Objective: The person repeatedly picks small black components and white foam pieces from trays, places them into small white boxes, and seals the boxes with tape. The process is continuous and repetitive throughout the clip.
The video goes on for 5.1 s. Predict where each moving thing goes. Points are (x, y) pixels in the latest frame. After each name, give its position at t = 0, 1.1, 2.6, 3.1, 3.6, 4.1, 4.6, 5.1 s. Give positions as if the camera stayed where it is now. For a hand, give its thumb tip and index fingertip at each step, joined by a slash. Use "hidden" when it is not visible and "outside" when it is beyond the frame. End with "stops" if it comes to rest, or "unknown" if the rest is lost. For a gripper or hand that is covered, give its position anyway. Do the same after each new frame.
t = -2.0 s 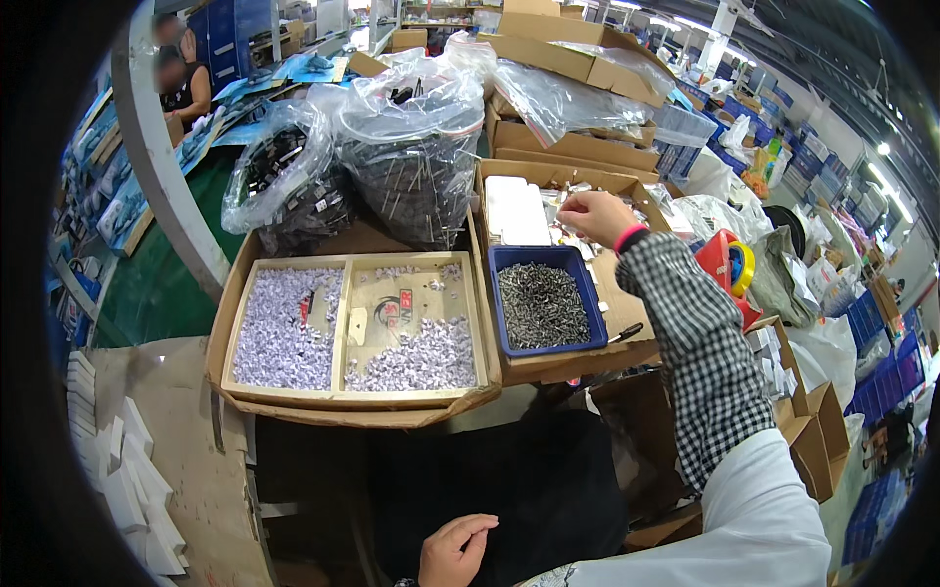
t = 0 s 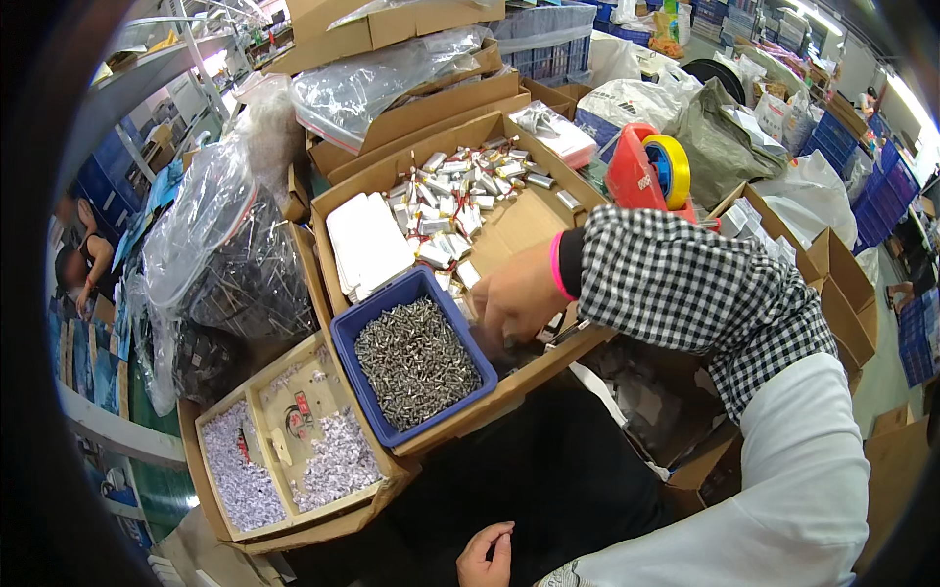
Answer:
small white cardboard box: (367, 242) (370, 244) (452, 575) (473, 567) (466, 545) (492, 545) (505, 568) (535, 550)
left hand: (505, 537)/(509, 526) (502, 539)/(505, 528) (504, 570)/(399, 567) (508, 565)/(425, 560) (496, 551)/(422, 551) (488, 543)/(458, 521) (516, 579)/(470, 561) (521, 547)/(499, 531)
right hand: (518, 335)/(502, 341) (387, 242)/(424, 222) (492, 574)/(465, 556) (496, 555)/(478, 544) (511, 544)/(502, 533) (522, 522)/(506, 512) (538, 546)/(515, 517) (560, 499)/(541, 481)

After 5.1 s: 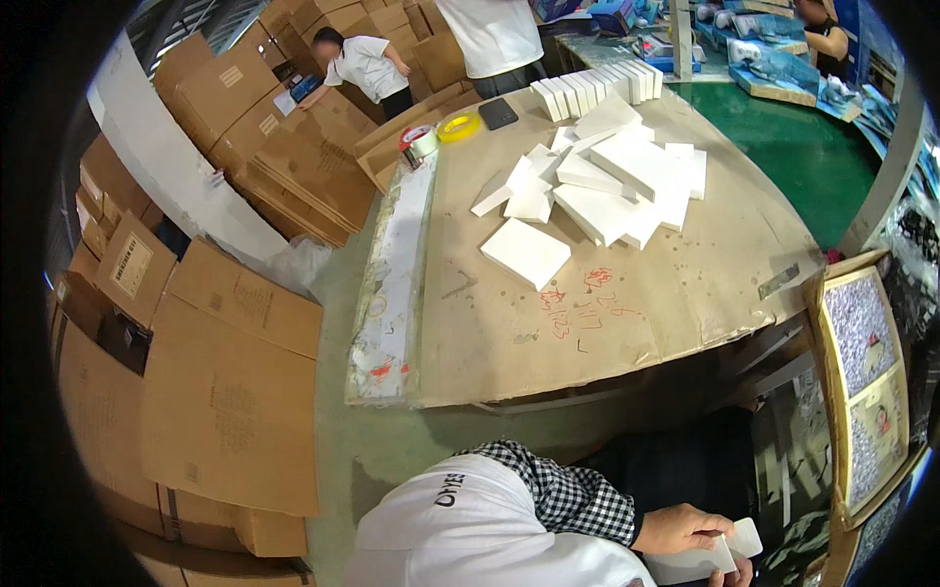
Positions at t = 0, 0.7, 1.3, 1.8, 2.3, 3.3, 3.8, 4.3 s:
small white cardboard box: (702, 556) (696, 560) (658, 576) (662, 584) outside (693, 568) (674, 563) (659, 560)
left hand: (712, 547)/(733, 531) (676, 551)/(689, 537) (688, 540)/(701, 537) (674, 557)/(690, 557) (668, 579)/(685, 579) (667, 582)/(716, 539) (659, 559)/(690, 547) (652, 543)/(681, 533)
right hand: (719, 574)/(737, 559) (679, 578)/(690, 572) (687, 579)/(702, 565) outside/(695, 577) outside/(695, 585) (715, 575)/(725, 563) (679, 574)/(702, 555) (673, 566)/(688, 553)

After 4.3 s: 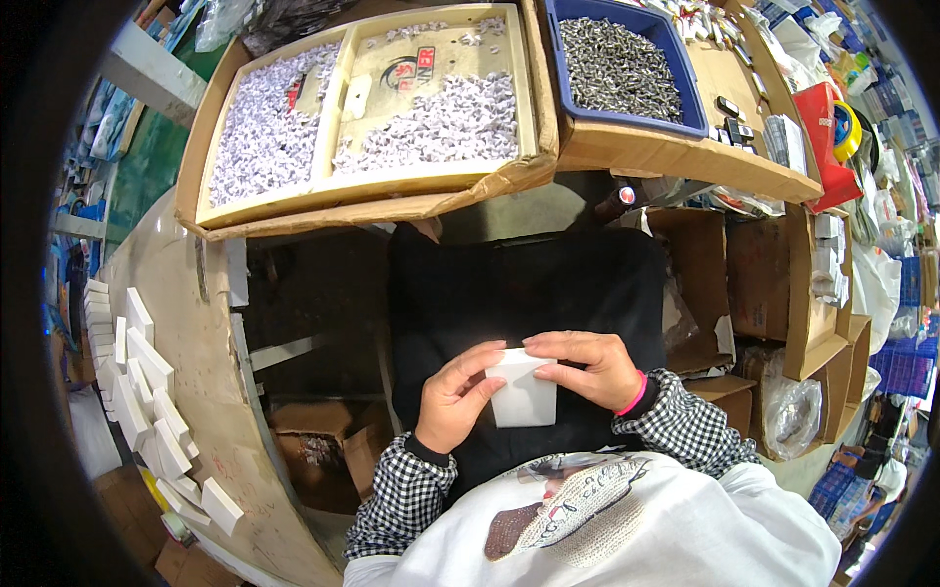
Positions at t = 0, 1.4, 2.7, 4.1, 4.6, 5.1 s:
small white cardboard box: (523, 389) (535, 376) (542, 371) (534, 386) (583, 366) (607, 374)
piece of clear tape: hidden (848, 188) (554, 368) (525, 385) hidden hidden
left hand: (501, 385)/(498, 351) (512, 358)/(506, 335) (541, 381)/(526, 349) (520, 388)/(517, 359) (566, 411)/(586, 331) (591, 415)/(592, 335)
right hand: (541, 376)/(531, 352) (866, 183)/(856, 172) (573, 361)/(568, 318) (534, 389)/(538, 353) (571, 349)/(560, 325) (800, 148)/(790, 134)

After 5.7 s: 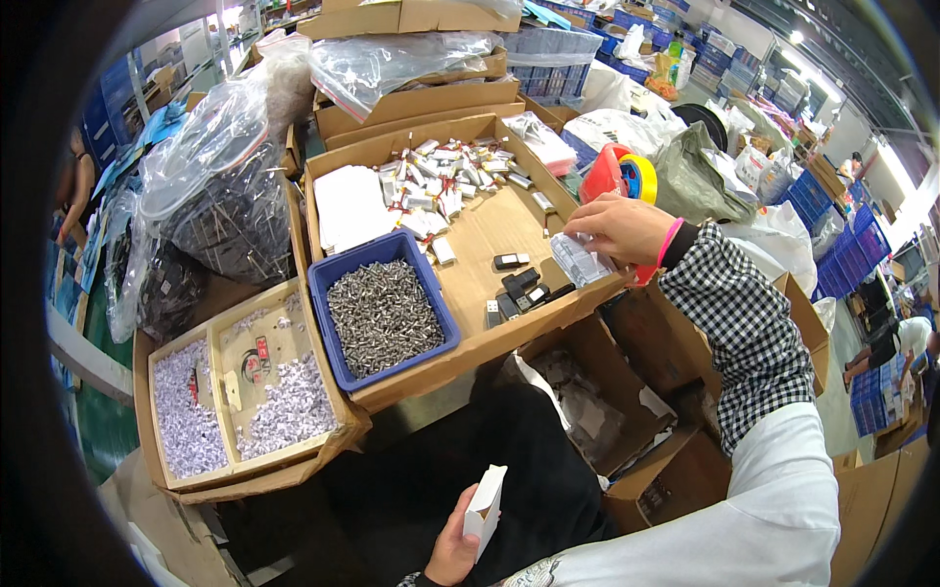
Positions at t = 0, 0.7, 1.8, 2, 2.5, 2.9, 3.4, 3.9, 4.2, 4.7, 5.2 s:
small white cardboard box: (485, 511) (480, 510) (441, 510) (449, 523) (462, 542) (456, 535) (472, 520) (459, 509) (459, 508) (455, 512) (436, 516)
flat printed packet: (580, 257) (518, 245) (477, 300) (439, 495) (433, 530) hidden hidden hidden hidden hidden hidden
small black USB component: (511, 260) (511, 260) (511, 260) (511, 260) (511, 260) (511, 260) (511, 260) (511, 260) (511, 260) (511, 260) (498, 242)
left hand: (471, 528)/(479, 488) (468, 527)/(471, 487) (400, 531)/(452, 484) (401, 540)/(463, 489) (415, 555)/(482, 516) (420, 539)/(477, 509) (428, 537)/(489, 499) (416, 533)/(478, 489) (415, 533)/(477, 488) (417, 534)/(473, 494) (394, 537)/(454, 486)
right hand: (590, 247)/(574, 231) (512, 233)/(494, 205) (496, 292)/(490, 274) (458, 475)/(438, 473) (455, 523)/(428, 524) (454, 514)/(423, 499) (554, 305)/(558, 290) (537, 264)/(539, 259) (548, 278)/(543, 269) (517, 224)/(511, 220) (511, 242)/(504, 233)

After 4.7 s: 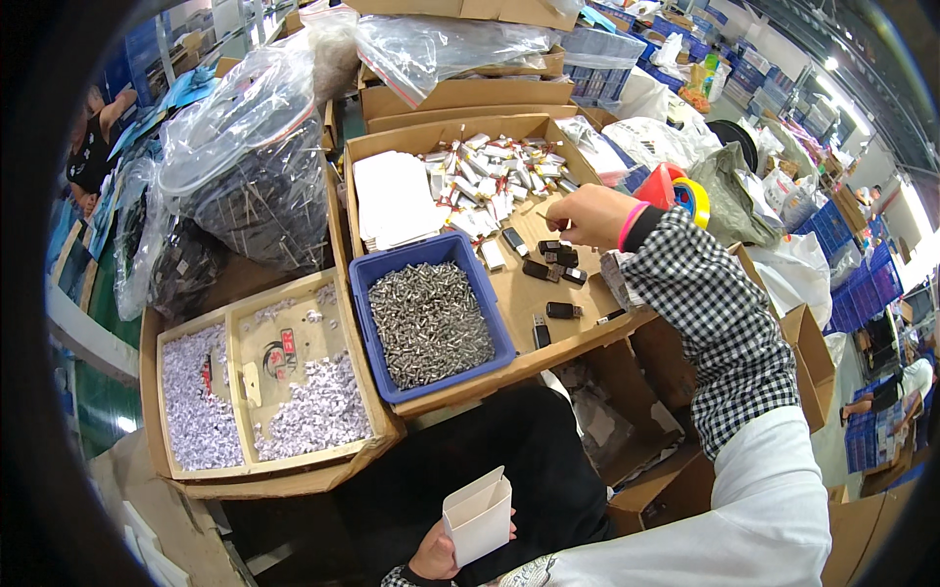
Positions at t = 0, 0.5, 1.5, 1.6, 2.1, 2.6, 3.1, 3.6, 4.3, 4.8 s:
small white cardboard box: (479, 519) (459, 522) (451, 555) (451, 558) outside (424, 581) (388, 570) (372, 565) (364, 566) (359, 567)
small black USB component: (554, 247) (546, 249) (432, 582) (435, 585) hidden hidden hidden hidden hidden hidden
small white foam pieces: hidden hidden hidden hidden hidden hidden (308, 366) (274, 396) (225, 379) (219, 324)
left hand: (442, 542)/(495, 502) (418, 544)/(476, 492) outside/(452, 521) outside/(450, 521) outside/(429, 567) outside/(414, 550) outside/(382, 539) outside/(368, 534) outside/(362, 536) outside/(356, 539)
right hand: (566, 233)/(559, 228) (555, 249)/(549, 239) (454, 574)/(430, 561) (454, 576)/(431, 552) (467, 538)/(450, 533) (333, 414)/(325, 403) (312, 364)/(310, 356) (280, 393)/(274, 387) (229, 376)/(226, 368) (233, 330)/(228, 323)

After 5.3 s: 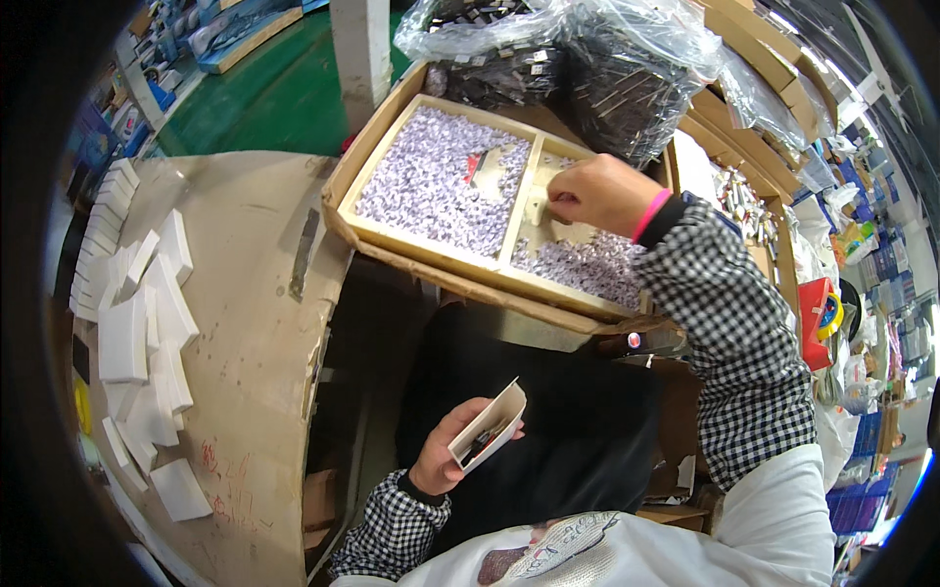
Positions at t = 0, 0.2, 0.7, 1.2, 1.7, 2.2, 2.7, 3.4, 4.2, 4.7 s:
small white cardboard box: (488, 427) (498, 413) (573, 446) (567, 472) (560, 487) (571, 489) (586, 491) (581, 493) (570, 494) (571, 490)
left hand: (449, 473)/(498, 398) (466, 463)/(502, 387) (545, 473)/(575, 415) (547, 479)/(548, 438) (538, 468)/(541, 461) (558, 485)/(565, 469) (575, 481)/(581, 443) (568, 488)/(578, 466) (554, 489)/(562, 475) (558, 483)/(561, 472)
right hand: (560, 206)/(559, 198) (579, 290)/(570, 277) (614, 426)/(617, 405) (591, 464)/(597, 439) (590, 469)/(586, 459) (598, 480)/(596, 469) (598, 475)/(593, 460) (601, 483)/(593, 466) (588, 491)/(585, 474) (594, 483)/(593, 469)

